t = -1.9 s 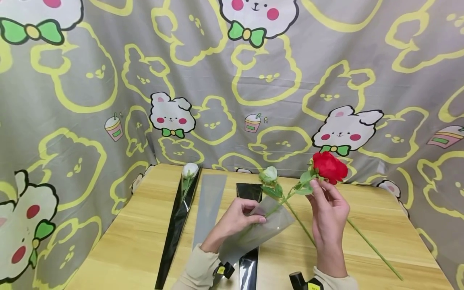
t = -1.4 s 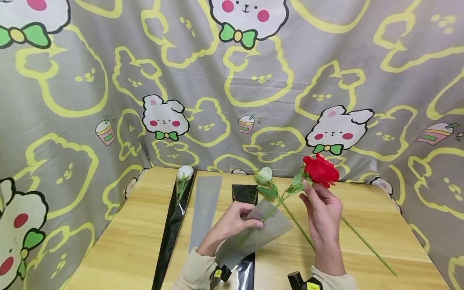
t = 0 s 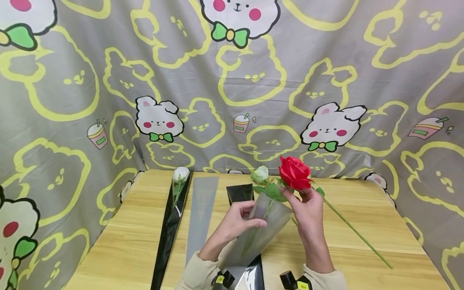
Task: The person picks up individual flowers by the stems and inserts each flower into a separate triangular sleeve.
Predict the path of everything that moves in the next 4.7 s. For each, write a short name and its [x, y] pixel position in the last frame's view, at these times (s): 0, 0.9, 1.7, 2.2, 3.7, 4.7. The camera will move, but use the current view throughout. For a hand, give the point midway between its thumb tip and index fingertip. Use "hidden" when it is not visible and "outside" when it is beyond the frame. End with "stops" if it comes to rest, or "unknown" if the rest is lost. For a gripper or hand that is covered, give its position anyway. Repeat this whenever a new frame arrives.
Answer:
red rose: [277, 191] [270, 189] [266, 202] [268, 184] [262, 169] [264, 157]
translucent gray triangular sleeve: [252, 234] [257, 233] [257, 235] [260, 223] [259, 212] [263, 199]
left hand: [267, 218] [257, 199] [255, 195] [256, 181] [247, 159] [245, 145]
right hand: [286, 184] [277, 179] [272, 192] [272, 174] [286, 157] [287, 143]

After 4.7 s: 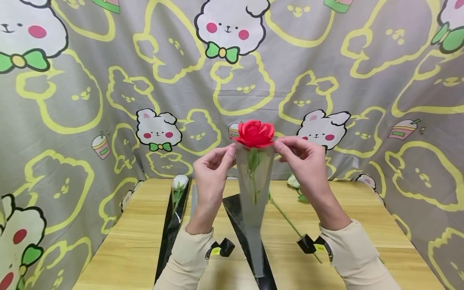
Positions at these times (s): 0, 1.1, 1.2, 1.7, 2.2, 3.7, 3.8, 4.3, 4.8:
red rose: [254, 160] [249, 158] [250, 163] [247, 156] [244, 161] [250, 155] [248, 152] [240, 142] [245, 146]
translucent gray triangular sleeve: [254, 197] [249, 195] [246, 197] [244, 195] [242, 198] [249, 193] [249, 190] [239, 181] [239, 184]
left hand: [236, 149] [233, 146] [233, 146] [232, 144] [231, 143] [232, 143] [232, 140] [222, 130] [230, 136]
right hand: [274, 146] [274, 147] [273, 146] [272, 142] [263, 153] [269, 141] [269, 138] [267, 144] [265, 138]

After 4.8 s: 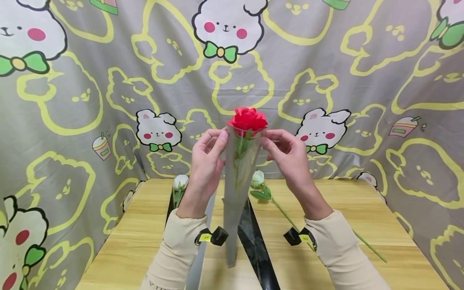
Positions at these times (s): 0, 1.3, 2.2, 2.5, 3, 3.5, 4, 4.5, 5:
red rose: [243, 145] [249, 155] [248, 154] [248, 157] [245, 154] [246, 157] [248, 149] [245, 144] [245, 138]
translucent gray triangular sleeve: [238, 184] [253, 194] [250, 194] [247, 195] [248, 194] [247, 194] [245, 185] [251, 176] [249, 169]
left hand: [227, 135] [239, 143] [237, 141] [237, 142] [232, 139] [234, 143] [232, 142] [228, 135] [226, 126]
right hand: [263, 137] [262, 139] [259, 142] [259, 145] [267, 142] [263, 143] [268, 136] [270, 129] [269, 122]

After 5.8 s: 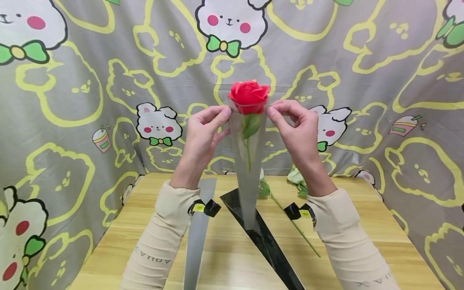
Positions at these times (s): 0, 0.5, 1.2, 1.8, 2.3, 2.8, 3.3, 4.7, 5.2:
red rose: [249, 126] [245, 124] [246, 124] [241, 138] [241, 144] [236, 145] [238, 145] [194, 131] [199, 139]
translucent gray triangular sleeve: [249, 157] [244, 156] [248, 155] [249, 168] [250, 176] [243, 171] [243, 173] [213, 155] [214, 157]
left hand: [231, 109] [227, 107] [228, 111] [226, 117] [231, 126] [229, 126] [235, 129] [187, 104] [194, 113]
right hand: [271, 108] [266, 109] [266, 108] [255, 120] [250, 124] [253, 124] [261, 127] [246, 237] [237, 222]

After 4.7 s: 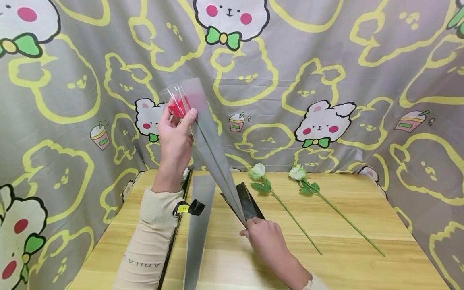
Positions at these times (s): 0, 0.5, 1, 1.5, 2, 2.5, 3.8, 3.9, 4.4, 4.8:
red rose: [193, 128] [198, 136] [227, 133] [218, 134] [194, 161] [201, 188] stops
translucent gray triangular sleeve: [212, 153] [213, 156] [232, 165] [224, 166] [193, 200] [193, 221] stops
translucent gray triangular sleeve: [199, 223] [199, 223] [199, 223] [199, 223] [199, 223] [199, 223] [229, 205] [228, 205] [233, 201] [229, 199]
pale green rose: [276, 196] [276, 196] [276, 196] [276, 196] [276, 196] [276, 196] [278, 195] [279, 194] [278, 191] [291, 181]
left hand: [185, 100] [193, 109] [216, 143] [216, 164] [189, 185] [191, 209] [230, 204] [228, 204] [232, 203] [224, 197]
right hand: [247, 236] [237, 221] [239, 211] [238, 204] [249, 211] [281, 203] [291, 210] [292, 210] [295, 207] [308, 201]

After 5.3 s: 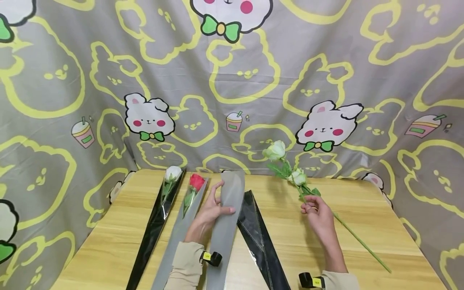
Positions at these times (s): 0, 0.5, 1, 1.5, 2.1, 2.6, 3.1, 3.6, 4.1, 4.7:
translucent gray triangular sleeve: [226, 222] [234, 226] [234, 222] [237, 221] [235, 219] [244, 225] [238, 222] [228, 219] [223, 213] [231, 218]
left hand: [228, 196] [232, 200] [229, 192] [220, 187] [223, 186] [233, 189] [240, 197] [232, 194] [229, 187] [228, 197]
right hand: [308, 203] [304, 201] [301, 202] [303, 202] [298, 201] [298, 202] [299, 202] [300, 202] stops

